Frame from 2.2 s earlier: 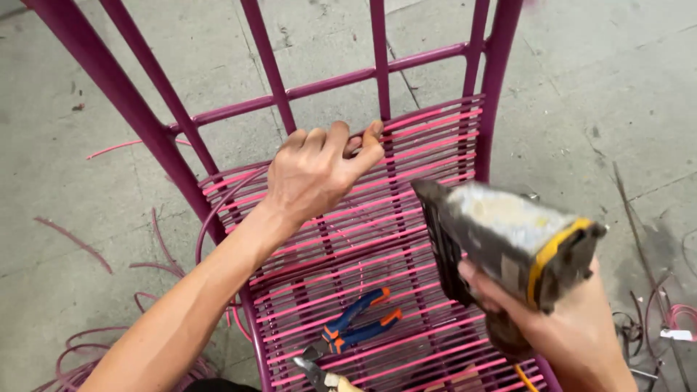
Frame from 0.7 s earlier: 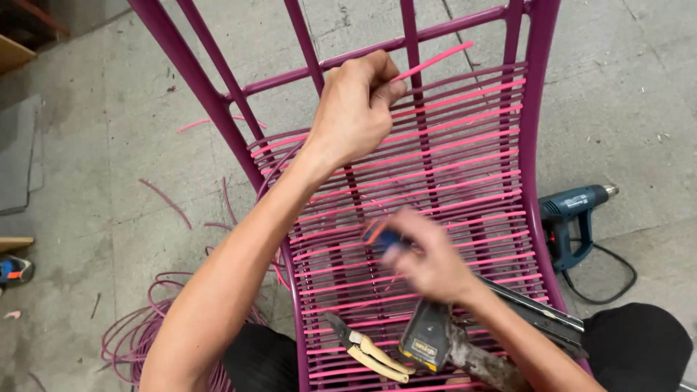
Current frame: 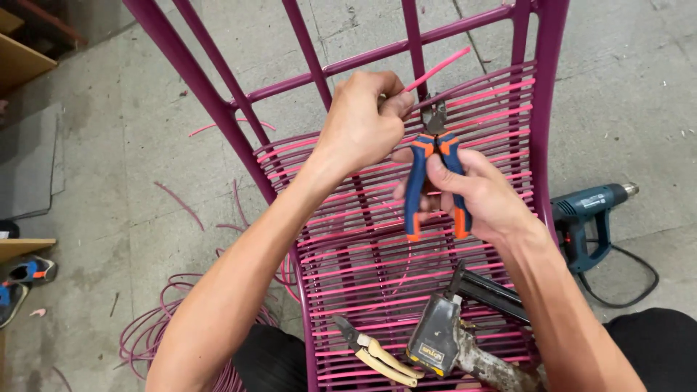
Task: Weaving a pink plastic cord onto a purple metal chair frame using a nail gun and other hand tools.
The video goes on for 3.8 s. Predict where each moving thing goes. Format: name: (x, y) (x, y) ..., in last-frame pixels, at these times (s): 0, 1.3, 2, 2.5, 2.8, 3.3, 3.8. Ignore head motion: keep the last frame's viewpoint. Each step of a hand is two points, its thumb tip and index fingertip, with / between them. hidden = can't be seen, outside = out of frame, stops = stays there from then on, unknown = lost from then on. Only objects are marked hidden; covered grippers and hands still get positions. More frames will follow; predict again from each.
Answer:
blue and orange cutting pliers: (436, 169) (399, 257) (391, 290) stops
pink plastic cord: (412, 87) (430, 99) (432, 108) (431, 100) (437, 86) stops
left hand: (407, 93)/(403, 102) (417, 112)/(433, 101) (409, 111)/(431, 95) (400, 120)/(415, 100) (389, 114)/(421, 78) (393, 123)/(426, 83) (410, 96)/(433, 79)
right hand: (432, 156)/(402, 158) (409, 281)/(407, 249) (433, 229)/(435, 217) (481, 106)/(456, 100) (495, 87)/(470, 82) (480, 88)/(459, 94) (462, 101)/(450, 88)

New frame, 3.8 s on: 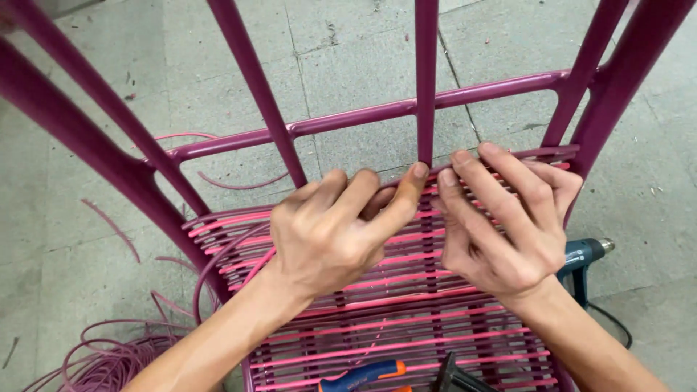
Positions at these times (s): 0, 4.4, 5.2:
nail gun: (463, 379) (570, 292) (484, 375)
pink plastic cord: (431, 177) (387, 172) (418, 180)
left hand: (392, 184)/(424, 170) (381, 162)/(359, 178) (380, 189)/(393, 174)
right hand: (457, 192)/(444, 178) outside outside/(503, 339)

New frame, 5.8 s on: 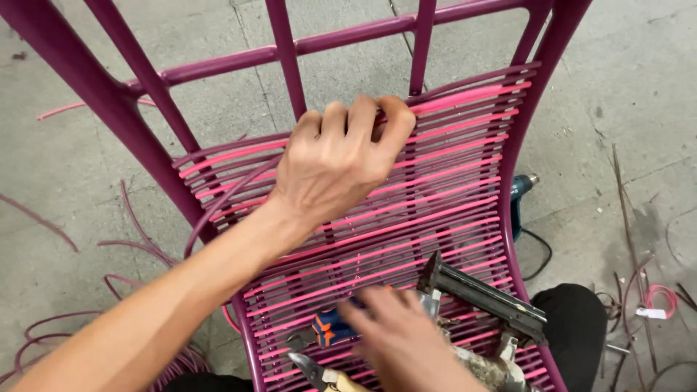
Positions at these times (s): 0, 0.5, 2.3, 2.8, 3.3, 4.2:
blue and orange cutting pliers: (332, 326) (407, 253) hidden hidden (413, 333) (413, 333)
pink plastic cord: (420, 109) (411, 66) hidden hidden (467, 99) (445, 140)
left hand: (373, 117)/(377, 101) (391, 87)/(378, 87) unknown
right hand: (358, 352)/(344, 304) (405, 254)/(382, 237) unknown

